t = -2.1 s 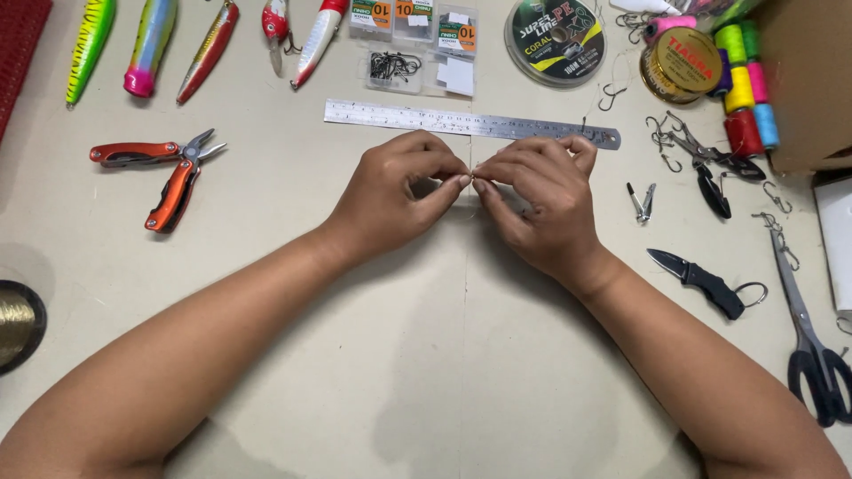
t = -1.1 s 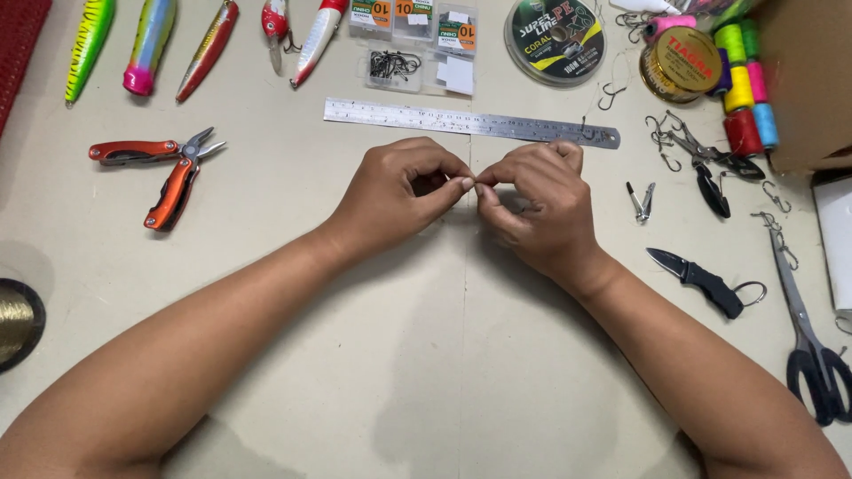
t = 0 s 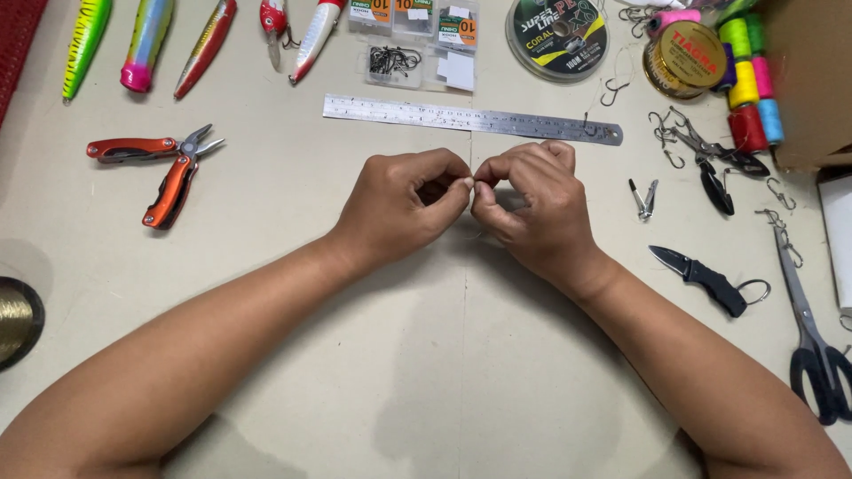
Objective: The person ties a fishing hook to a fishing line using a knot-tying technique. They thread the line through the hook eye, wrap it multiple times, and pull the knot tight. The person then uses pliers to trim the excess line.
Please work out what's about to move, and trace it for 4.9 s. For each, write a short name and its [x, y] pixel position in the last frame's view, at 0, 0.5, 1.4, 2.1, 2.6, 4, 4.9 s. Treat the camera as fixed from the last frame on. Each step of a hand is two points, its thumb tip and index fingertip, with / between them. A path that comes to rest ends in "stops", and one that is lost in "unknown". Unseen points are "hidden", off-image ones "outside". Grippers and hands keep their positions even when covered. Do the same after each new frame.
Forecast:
thin clear fishing line: hidden hidden [430, 247] [415, 253] [420, 251] [455, 207] hidden
left hand: [461, 185]/[469, 185] [459, 178]/[471, 180] [458, 179]/[469, 179] [457, 182]/[469, 178] [460, 179]/[470, 174] [456, 160]/[466, 143] [465, 180]/[481, 162]

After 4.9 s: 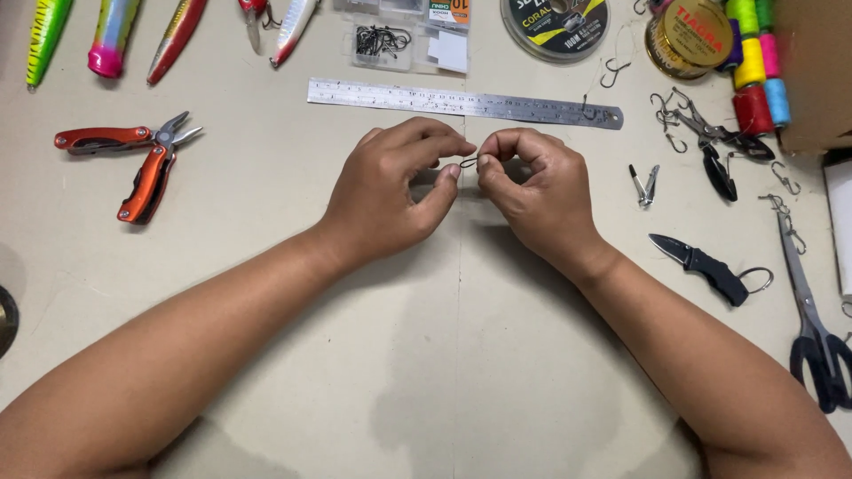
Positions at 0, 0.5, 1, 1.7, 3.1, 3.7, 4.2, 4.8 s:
small black fishing hook: [469, 162] [468, 161] [469, 162] [470, 162] [489, 148] [473, 161] [478, 157] [480, 150]
left hand: [453, 167]/[471, 148] [457, 167]/[471, 148] [455, 166]/[468, 151] [457, 170]/[472, 152] [512, 172]/[520, 143] [501, 177]/[494, 201] [501, 181]/[501, 178] [483, 156]/[486, 145]
right hand: [485, 161]/[479, 160] [487, 158]/[481, 158] [487, 158]/[481, 158] [489, 157]/[482, 158] [506, 144]/[503, 145] [497, 159]/[492, 154] [503, 153]/[497, 154] [501, 149]/[497, 148]

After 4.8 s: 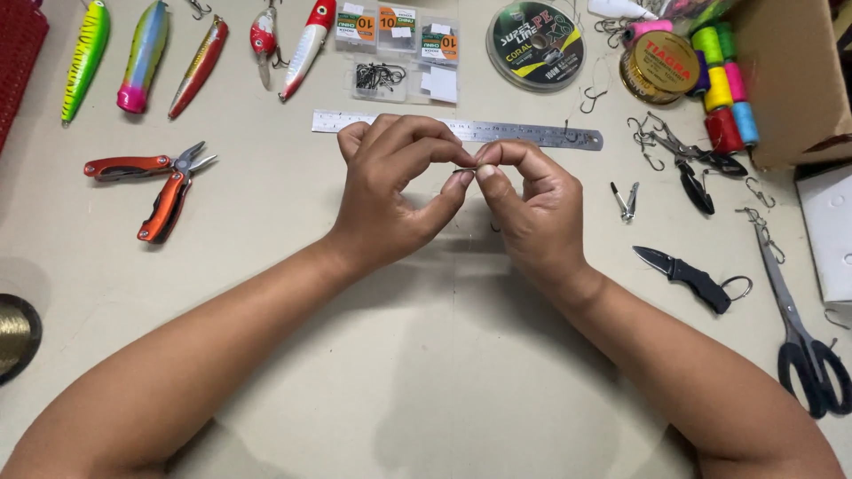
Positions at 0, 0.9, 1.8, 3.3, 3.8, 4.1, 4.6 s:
small black fishing hook: [465, 169] [469, 167] [442, 186] [454, 161] stops
thin clear fishing line: hidden hidden hidden hidden hidden [444, 186] [455, 165]
left hand: [466, 174]/[468, 165] [469, 181]/[456, 162] [485, 200]/[464, 234] [446, 161]/[455, 150] [444, 157]/[452, 159] [431, 154]/[447, 154] [433, 155]/[450, 155]
right hand: [483, 168]/[480, 168] [491, 165]/[486, 164] [464, 187]/[461, 186] [460, 161]/[455, 156] [458, 167]/[453, 159] [460, 163]/[455, 160] [468, 160]/[459, 159]

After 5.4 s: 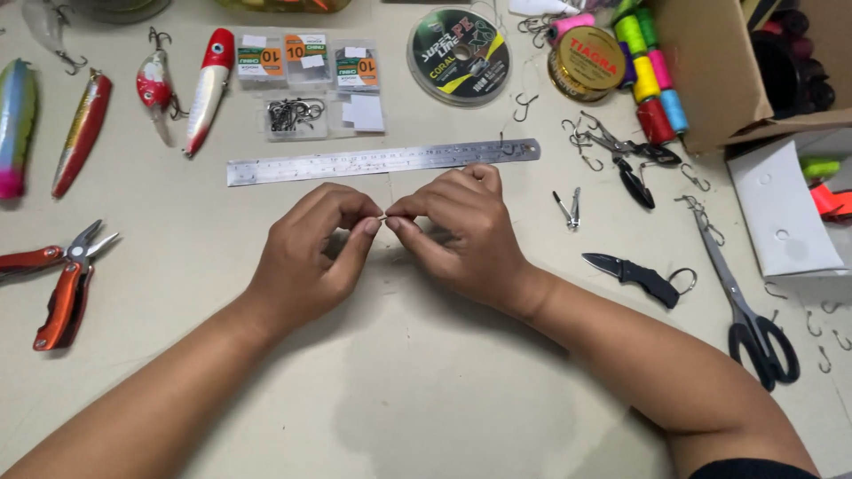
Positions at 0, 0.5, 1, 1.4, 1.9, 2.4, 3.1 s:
small black fishing hook: [382, 218] [389, 214] [386, 235] [367, 253] [367, 238] [368, 234] [348, 266]
orange-handled pliers: [59, 271] [59, 271] [59, 271] [59, 271] [56, 266] [246, 294] [316, 303]
thin clear fishing line: [386, 233] [400, 234] [389, 258] [354, 252] [315, 246] [341, 242] [304, 254]
left hand: [374, 221]/[377, 214] [376, 221]/[379, 210] [371, 235]/[375, 230] [353, 262]/[352, 256] [79, 288]/[19, 249] [256, 310]/[238, 261] [319, 316]/[303, 282]
right hand: [391, 216]/[388, 213] [447, 200]/[437, 167] [417, 246]/[407, 217] [382, 249]/[377, 242] [388, 252]/[384, 242] [388, 247]/[387, 240] [365, 279]/[364, 266]

